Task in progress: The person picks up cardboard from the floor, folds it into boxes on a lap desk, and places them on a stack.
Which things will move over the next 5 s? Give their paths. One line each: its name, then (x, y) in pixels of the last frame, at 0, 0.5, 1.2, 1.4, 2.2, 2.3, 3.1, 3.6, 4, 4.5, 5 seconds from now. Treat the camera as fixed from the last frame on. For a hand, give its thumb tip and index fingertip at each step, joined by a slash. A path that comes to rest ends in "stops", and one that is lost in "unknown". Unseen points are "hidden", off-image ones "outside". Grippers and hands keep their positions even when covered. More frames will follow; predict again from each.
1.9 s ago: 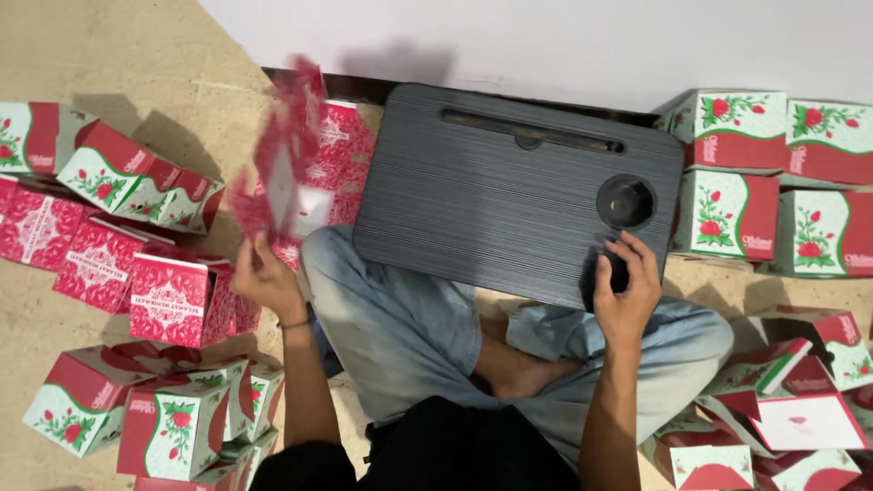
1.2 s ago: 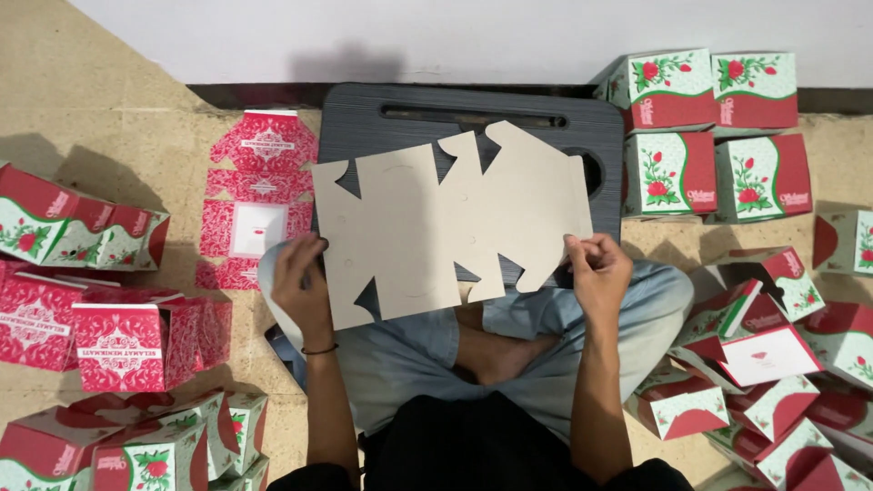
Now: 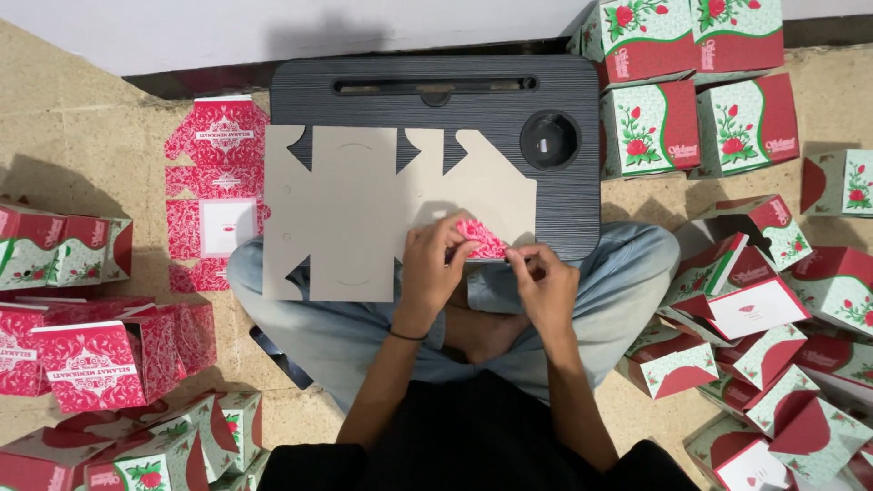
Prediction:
pink patterned cardboard box blank: (398, 214) (399, 214) (398, 216) (429, 232) (447, 226) (447, 226) (417, 206) (411, 205) (418, 209) (408, 246) (438, 219)
left hand: (483, 243)/(465, 219) (480, 229)/(459, 209) (430, 234)/(439, 210) (428, 256)/(421, 215) (485, 249)/(489, 211) (459, 235)/(468, 187) (502, 161)/(476, 90) (500, 151)/(471, 85) (327, 209)/(307, 193) (311, 290)/(319, 261) (428, 242)/(408, 195)
right hand: (506, 252)/(517, 255) (490, 232)/(513, 227) (505, 259)/(505, 266) (542, 275)/(539, 286) (533, 289)/(519, 249) (505, 293)/(482, 250) (489, 171)/(518, 154) (486, 230)/(517, 208) (456, 260)/(413, 227) (418, 275)/(399, 241) (427, 254)/(421, 205)

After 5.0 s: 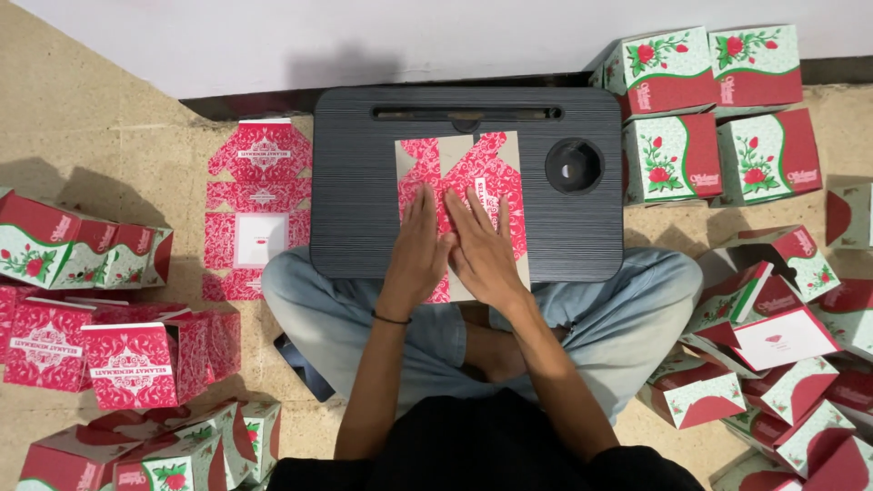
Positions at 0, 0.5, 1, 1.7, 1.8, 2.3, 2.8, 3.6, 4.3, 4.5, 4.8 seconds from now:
pink patterned cardboard box blank: (461, 211) (465, 210) (466, 210) (477, 210) (482, 209) (528, 209) (482, 214) (455, 222) (455, 221) (458, 220) (450, 219)
left hand: (452, 231)/(434, 189) (411, 181)/(379, 132) (423, 252)/(384, 183) (433, 253)/(424, 211) (437, 259)/(434, 214) (495, 274)/(500, 225) (400, 253)/(413, 248) (508, 180)/(487, 107) (509, 176)/(488, 110) (511, 169)/(495, 107) (387, 235)/(364, 234)
right hand: (450, 244)/(445, 199) (424, 245)/(430, 202) (436, 232)/(430, 202) (479, 273)/(489, 229) (510, 257)/(507, 234) (595, 269)/(574, 281) (473, 280)/(480, 239) (503, 192)/(521, 199) (508, 249)/(537, 251) (508, 252)/(506, 227) (515, 262)/(487, 235)

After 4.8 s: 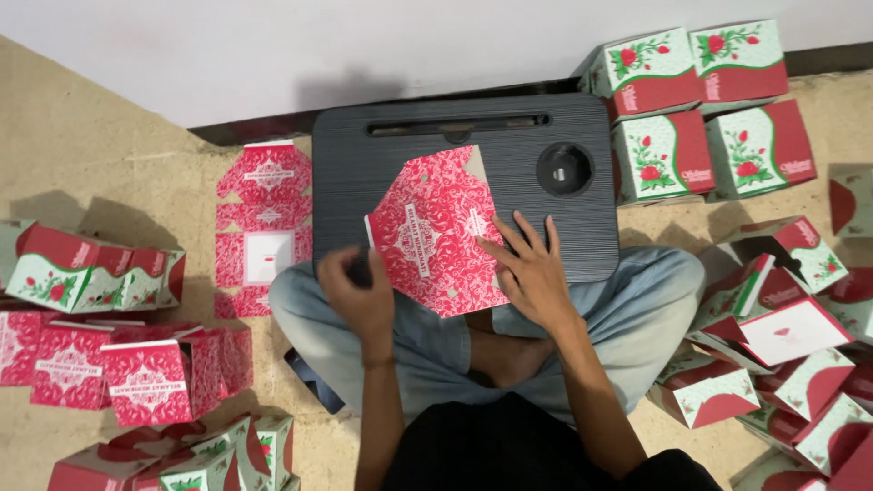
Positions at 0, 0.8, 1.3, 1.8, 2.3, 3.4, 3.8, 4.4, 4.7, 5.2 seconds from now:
pink patterned cardboard box blank: (439, 232) (431, 236) (412, 241) (456, 222) (441, 233) (443, 210) (439, 211) (440, 212) (433, 212) (453, 224)
left hand: (378, 251)/(356, 250) (379, 290)/(333, 289) (385, 324)/(425, 245) (470, 269)/(480, 233) (452, 287)/(473, 261) (428, 295)/(444, 252) (446, 269)/(448, 253) (432, 236)/(415, 217) (369, 276)/(390, 246) (418, 337)/(420, 277)
right hand: (506, 271)/(477, 245) (493, 273)/(467, 251) (494, 302)/(458, 245) (571, 271)/(601, 242) (505, 286)/(504, 278) (529, 236)/(510, 239) (489, 264)/(466, 252) (464, 242)/(473, 218) (472, 241)/(482, 217) (552, 239)/(552, 240)

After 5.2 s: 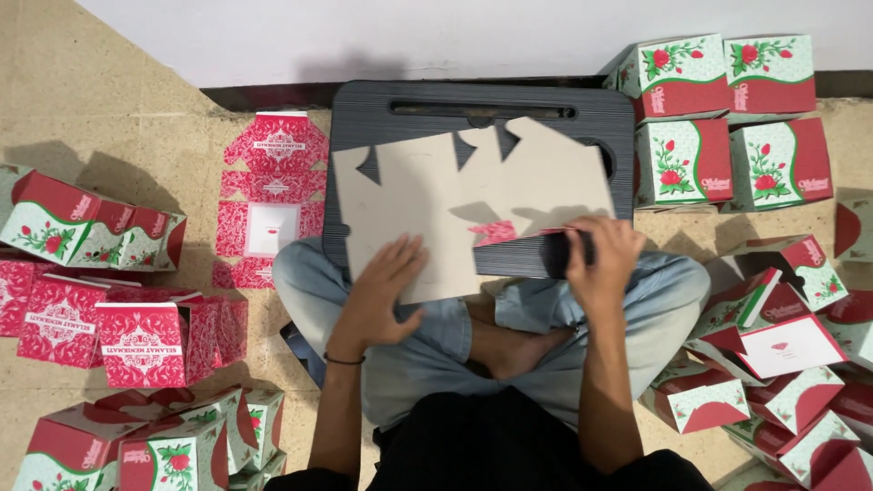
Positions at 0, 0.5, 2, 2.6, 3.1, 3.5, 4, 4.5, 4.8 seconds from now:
pink patterned cardboard box blank: (471, 205) (551, 209) (538, 192) (540, 186) (548, 190) (483, 269) (523, 233) (532, 219) (534, 219)
left hand: (425, 316)/(433, 255) (495, 281)/(510, 262) (445, 273)/(457, 262) (441, 239)/(418, 225) (416, 253)/(429, 246) (369, 269)/(335, 244) (412, 259)/(444, 246) (443, 263)/(458, 251) (443, 245)/(445, 231)
right hand: (568, 229)/(568, 230) (635, 264)/(645, 270) (528, 236)/(510, 233) (470, 244)/(495, 238) (459, 263)/(466, 263) (615, 321)/(594, 314) (657, 157)/(643, 146) (487, 270)/(478, 250) (469, 248)/(480, 247)

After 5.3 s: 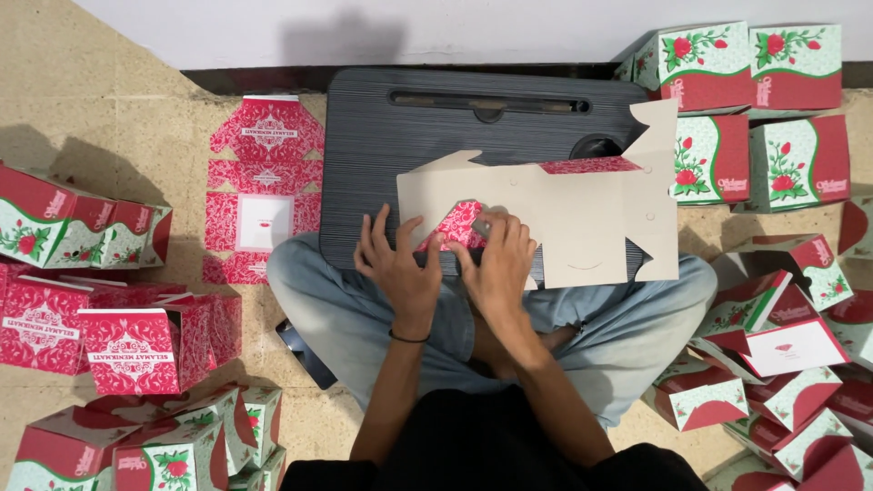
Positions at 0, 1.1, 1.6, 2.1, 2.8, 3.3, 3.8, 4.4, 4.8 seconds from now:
pink patterned cardboard box blank: (542, 218) (494, 224) (491, 220) (442, 221) (437, 217) stops
left hand: (439, 230)/(421, 222) (446, 252)/(422, 249) (449, 239)/(434, 241) (403, 243)/(426, 245) (448, 236)/(432, 224) (441, 236)/(461, 234) (486, 258)/(513, 243) (522, 245)/(514, 230) (507, 242)/(509, 237)
right hand: (448, 246)/(483, 220) (458, 243)/(478, 246) (487, 240)/(495, 241) (498, 302)/(473, 260) (477, 239)/(508, 213) (521, 248)/(546, 228) (568, 286)/(539, 273) (529, 246)/(577, 222) (557, 239)/(576, 219)

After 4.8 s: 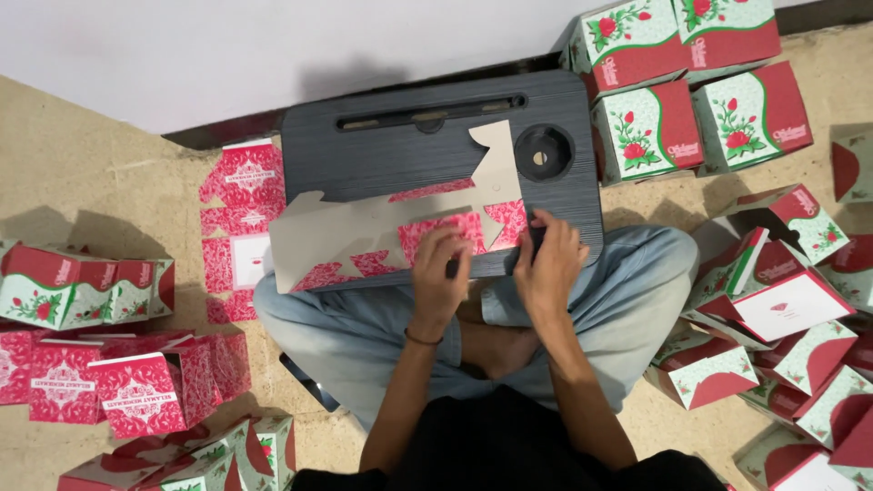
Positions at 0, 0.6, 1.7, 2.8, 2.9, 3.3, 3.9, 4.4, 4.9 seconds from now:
pink patterned cardboard box blank: (402, 228) (410, 228) (417, 215) (431, 205) (438, 202) (469, 192) (396, 189) (421, 186) (429, 189)
left hand: (471, 246)/(471, 241) (434, 243)/(432, 252) (456, 251)/(452, 248) (439, 251)/(433, 244) (438, 244)/(440, 246) (457, 256)/(461, 242) (389, 251)/(383, 232) (413, 238)/(413, 234) (425, 243)/(427, 237)
right hand: (522, 235)/(535, 214) (519, 243)/(521, 243) (486, 255)/(480, 247) (489, 253)/(485, 252) (485, 256)/(482, 255) (478, 256)/(477, 254) (446, 321)/(439, 327) (446, 269)/(421, 261) (464, 274)/(433, 259)

